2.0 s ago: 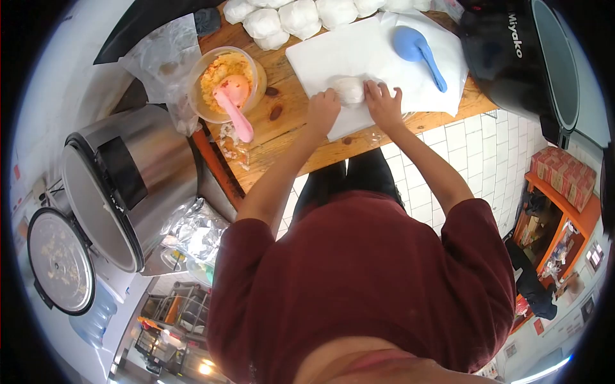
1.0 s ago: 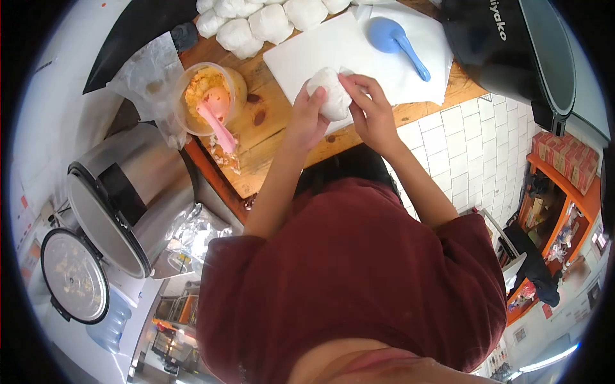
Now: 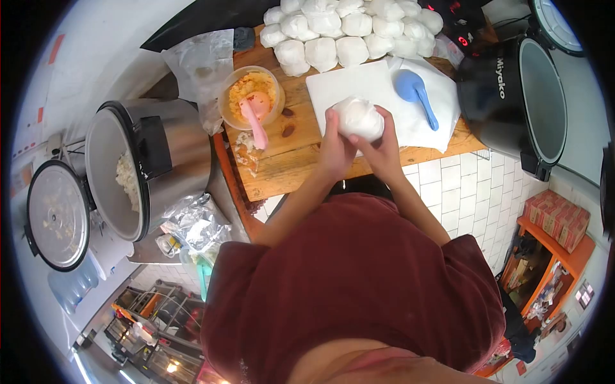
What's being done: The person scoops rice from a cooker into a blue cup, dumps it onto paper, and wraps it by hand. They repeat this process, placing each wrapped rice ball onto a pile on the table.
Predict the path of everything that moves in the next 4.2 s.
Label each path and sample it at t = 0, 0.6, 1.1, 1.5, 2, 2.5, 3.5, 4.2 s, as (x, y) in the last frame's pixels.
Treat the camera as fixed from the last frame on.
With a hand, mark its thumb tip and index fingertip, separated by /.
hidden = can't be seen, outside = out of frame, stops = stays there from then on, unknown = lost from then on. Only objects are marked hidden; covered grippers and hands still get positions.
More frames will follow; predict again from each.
blue plastic scoop: (411, 89) (411, 89) (411, 89) (411, 89) (411, 89) (411, 89) (411, 89) (350, 25)
paper-wrapped rice ball: (358, 119) (349, 7) (350, 8) (333, 31) (315, 41) (337, 58) (322, 40) hidden
left hand: (329, 107)/(349, 97) (323, 150)/(320, 149) (315, 173)/(308, 168) (316, 170)/(307, 165) (316, 105)/(308, 100) (315, 35)/(334, 42) (326, 40)/(319, 29) (141, 375)/(143, 373)
right hand: (349, 138)/(367, 104) (343, 7)/(365, 2) (344, 19)/outside (327, 39)/(349, 23) (308, 47)/(327, 30) (326, 70)/(345, 50) (373, 68)/(385, 53) (357, 46)/(375, 29)

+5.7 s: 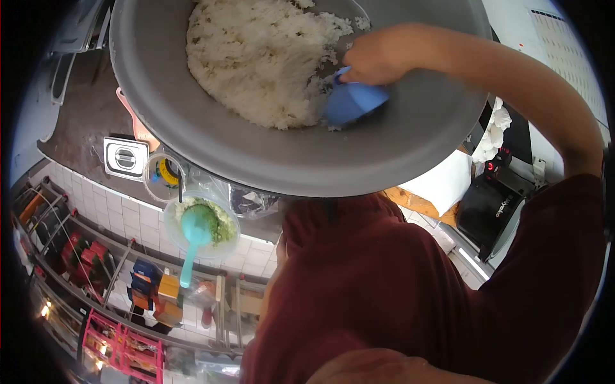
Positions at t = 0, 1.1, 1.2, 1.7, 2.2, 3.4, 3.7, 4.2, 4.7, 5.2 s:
blue plastic scoop: (354, 100) (536, 151) (524, 176) (457, 180) (432, 171) (457, 180) stops
white paper rice wrapper: (432, 182) (432, 182) (432, 182) (432, 182) (432, 182) (436, 168) (434, 166) (436, 167) (432, 183) (430, 179)
portion of white rice: hidden (546, 149) (531, 177) hidden hidden (437, 169) (437, 169) (437, 169) (429, 186) (426, 177)
left hand: (293, 243)/(287, 229) (341, 217)/(345, 202) (358, 219)/(366, 206) (421, 184)/(435, 155) (409, 180)/(428, 146) (412, 197)/(419, 190) (414, 194)/(417, 189) (420, 193)/(423, 189) (415, 196)/(416, 191) (416, 194)/(424, 195)
right hand: (350, 81)/(366, 71) (539, 149)/(521, 183) (529, 177)/(509, 198) (457, 187)/(465, 180) (431, 177)/(439, 165) (432, 198)/(438, 190) (424, 197)/(427, 194) (427, 193)/(429, 190) (432, 200)/(431, 196) (444, 166)/(448, 163)

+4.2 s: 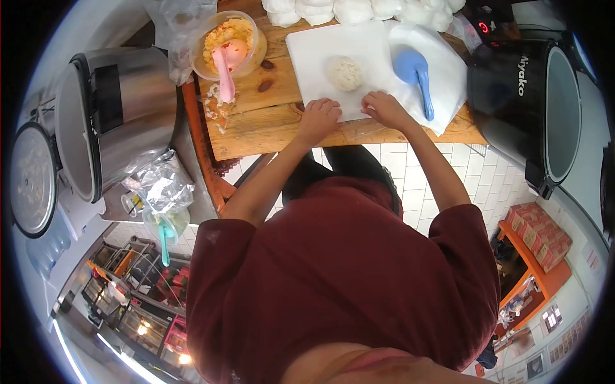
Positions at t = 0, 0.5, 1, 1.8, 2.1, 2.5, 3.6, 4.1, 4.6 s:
white paper rice wrapper: (341, 73) (346, 96) (344, 92) (344, 90) (338, 95) (343, 101) (349, 95) (360, 83) (372, 74)
portion of white rice: (344, 73) (347, 102) (344, 92) (344, 92) hidden hidden hidden hidden hidden
left hand: (340, 118)/(339, 111) (322, 127)/(323, 120) (343, 122)/(357, 117) (341, 124)/(359, 116) (344, 130)/(352, 123) (321, 113)/(329, 106) (332, 100)/(335, 86) (373, 91)/(346, 74) (353, 57)/(361, 60)
right hand: (365, 111)/(366, 107) (368, 117)/(369, 113) (362, 63)/(367, 55) (359, 61)/(363, 54) (362, 116)/(354, 112) (368, 117)/(360, 111) (366, 104)/(367, 91) (362, 108)/(366, 91) (362, 79)/(379, 64)

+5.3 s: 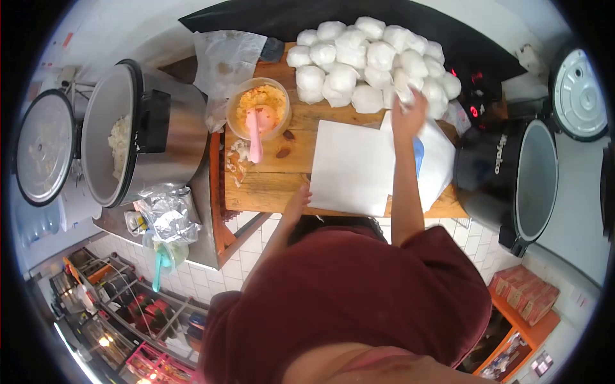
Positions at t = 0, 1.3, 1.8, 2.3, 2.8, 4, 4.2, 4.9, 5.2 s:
blue plastic scoop: (418, 154) (133, 158) (161, 154) (139, 147) (128, 161) (150, 138) (144, 129) (142, 150) (116, 168)
left hand: (303, 184)/(308, 185) (172, 196)/(167, 186) (161, 193)/(156, 190) (178, 196)/(162, 188) (173, 193)/(163, 188) (157, 191)/(123, 204) (151, 190)/(117, 204) (154, 191)/(121, 204) (160, 190)/(127, 202)
right hand: (395, 96)/(412, 89) (126, 151)/(132, 138) (152, 149)/(159, 134) (133, 138)/(139, 119) (124, 151)/(127, 138) (142, 130)/(151, 115) (140, 124)/(143, 108) (138, 145)/(142, 127) (112, 158)/(112, 146)

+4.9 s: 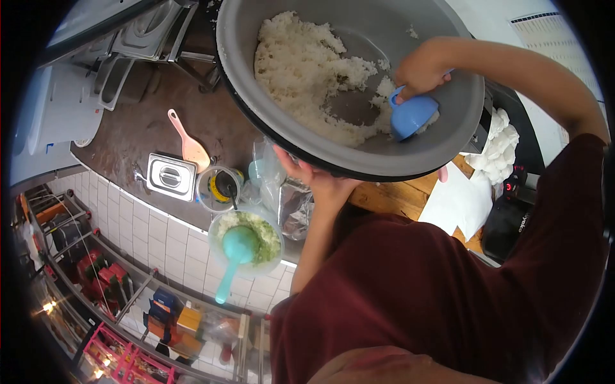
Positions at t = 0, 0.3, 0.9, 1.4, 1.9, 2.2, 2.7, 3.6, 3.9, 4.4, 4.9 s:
blue plastic scoop: (412, 114) (403, 114) (512, 177) (457, 206) (455, 202) (455, 203) (485, 204) (473, 205) (457, 204) (461, 206) (468, 208)
white paper sheet: (445, 200) (445, 200) (445, 200) (445, 200) (445, 200) (445, 200) (445, 200) (451, 195) (452, 196) (465, 197) (468, 197)
portion of white rice: hidden (396, 123) (503, 168) hidden hidden hidden (449, 200) (449, 200) (453, 201) (459, 203) (464, 204)
left hand: (371, 170)/(294, 161) (365, 169)/(290, 159) (387, 193)/(372, 182) (438, 210)/(453, 183) (430, 210)/(445, 181) (433, 212)/(446, 182) (436, 224)/(441, 218) (437, 204)/(430, 189) (436, 206)/(427, 191) (455, 198)/(451, 200) (454, 196)/(448, 196)
right hand: (402, 99)/(425, 88) (395, 89)/(435, 87) (518, 177)/(506, 182) (456, 210)/(465, 205) (450, 209)/(462, 200) (451, 209)/(462, 203) (478, 209)/(489, 208) (474, 213)/(478, 210) (456, 211)/(462, 204) (466, 210)/(466, 205) (471, 211)/(468, 212)

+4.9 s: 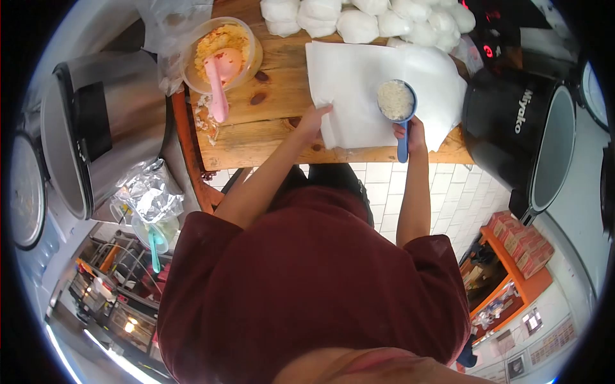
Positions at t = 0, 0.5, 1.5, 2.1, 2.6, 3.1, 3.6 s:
blue plastic scoop: (397, 105) (169, 49) (95, 125) (83, 118) (96, 109) (83, 141) (69, 164)
white paper sheet: (354, 95) (324, 104) stops
portion of white rice: (395, 100) (191, 38) (112, 122) hidden hidden (89, 129) (84, 150)
left hand: (334, 102)/(336, 102) (238, 159)/(237, 151) (135, 190)/(137, 181) (138, 187)/(139, 178) (133, 185)/(134, 178) (134, 186)/(134, 181) (158, 176)/(161, 170)
right hand: (406, 108)/(399, 111) (166, 26)/(170, 48) (84, 120)/(85, 104) (75, 117)/(75, 105) (90, 106)/(87, 100) (73, 139)/(78, 120) (61, 148)/(62, 152)

